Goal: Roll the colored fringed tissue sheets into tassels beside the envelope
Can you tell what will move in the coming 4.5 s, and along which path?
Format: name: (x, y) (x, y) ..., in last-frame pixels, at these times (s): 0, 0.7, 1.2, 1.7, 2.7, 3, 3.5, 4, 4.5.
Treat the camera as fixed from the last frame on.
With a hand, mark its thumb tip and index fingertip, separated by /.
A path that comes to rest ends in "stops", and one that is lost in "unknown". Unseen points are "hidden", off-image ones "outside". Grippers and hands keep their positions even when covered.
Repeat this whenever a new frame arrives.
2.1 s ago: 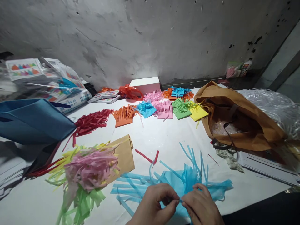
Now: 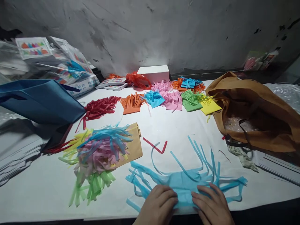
blue fringed tissue sheet: (184, 189) (184, 181) (178, 181) (177, 181) (175, 182) (175, 184) (181, 185) (179, 185) (182, 184)
left hand: (176, 205)/(181, 204) (166, 180)/(167, 184) (163, 175)/(165, 177) (170, 187)/(176, 192) (166, 180)/(171, 178) (170, 182)/(173, 188) (169, 179)/(171, 183) (173, 183)/(177, 186) (171, 179)/(174, 185)
right hand: (200, 203)/(192, 201) (207, 178)/(212, 163) (188, 192)/(180, 183) (185, 191)/(178, 183) (182, 185)/(178, 186) (180, 187)/(177, 186) (197, 182)/(197, 187) (185, 186)/(180, 187) (195, 182)/(190, 185)

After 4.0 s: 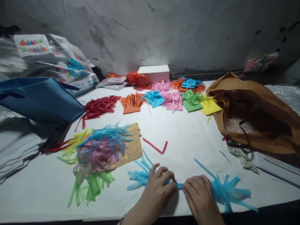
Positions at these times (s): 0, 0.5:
right hand: (186, 187)/(180, 188) (196, 183)/(191, 186)

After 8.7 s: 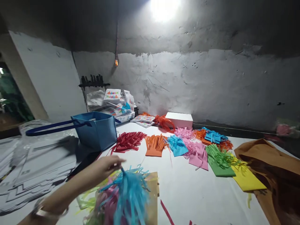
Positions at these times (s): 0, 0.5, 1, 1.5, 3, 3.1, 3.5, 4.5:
blue fringed tissue sheet: (131, 194) (146, 174) stops
stack of orange fringed tissue sheets: (155, 146) (155, 144) (168, 149) (198, 165) (198, 206) (199, 206) (200, 213) (202, 213)
left hand: (125, 168)/(127, 166) (161, 156)/(161, 152) (175, 142)/(174, 142) (202, 172)/(202, 163) (191, 196)/(204, 205) (193, 197)/(203, 202) (200, 204)/(200, 199) (194, 201)/(202, 198)

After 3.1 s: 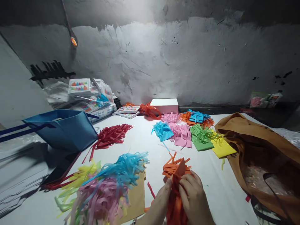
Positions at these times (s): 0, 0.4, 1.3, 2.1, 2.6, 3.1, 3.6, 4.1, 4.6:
stack of orange fringed tissue sheets: (176, 184) (178, 189) (180, 189) (152, 131) (143, 113) (146, 132) stops
orange fringed tissue sheet: hidden hidden hidden (219, 179) (212, 182) (204, 185) (224, 218) outside outside
left hand: (171, 178)/(183, 178) (178, 182)/(180, 176) (173, 181)/(180, 177) unknown
right hand: (183, 184)/(177, 186) (181, 183)/(184, 192) (189, 180)/(180, 176) (230, 170)/(229, 165) unknown

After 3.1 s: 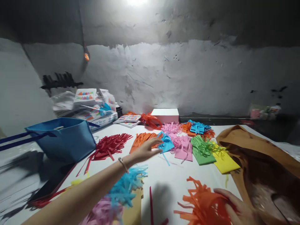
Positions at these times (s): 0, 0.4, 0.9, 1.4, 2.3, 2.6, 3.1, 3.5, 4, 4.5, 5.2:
orange fringed tissue sheet: (209, 206) outside outside outside outside outside outside outside outside outside outside
left hand: (164, 150)/(164, 143) outside/(230, 214) outside unknown
right hand: (225, 200)/(214, 192) outside unknown

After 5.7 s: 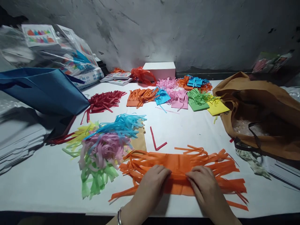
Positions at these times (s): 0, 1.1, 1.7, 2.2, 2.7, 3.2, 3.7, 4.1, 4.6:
orange fringed tissue sheet: (178, 175) (175, 172) (177, 169) (175, 174) (176, 175) (173, 175) (171, 176) (177, 175) (181, 175)
left hand: (164, 176)/(171, 178) (172, 174)/(171, 177) (166, 162)/(163, 169) (168, 171)/(169, 169) (165, 174)/(166, 179) (162, 170)/(165, 172) (167, 173)/(168, 177) (166, 172)/(167, 176) (173, 174)/(171, 178)
right hand: (193, 177)/(186, 177) (182, 177)/(175, 172) (191, 161)/(189, 167) (180, 172)/(175, 175) (189, 173)/(185, 176) (184, 172)/(178, 177) (179, 173)/(175, 181) (189, 173)/(186, 177) (188, 171)/(183, 176)

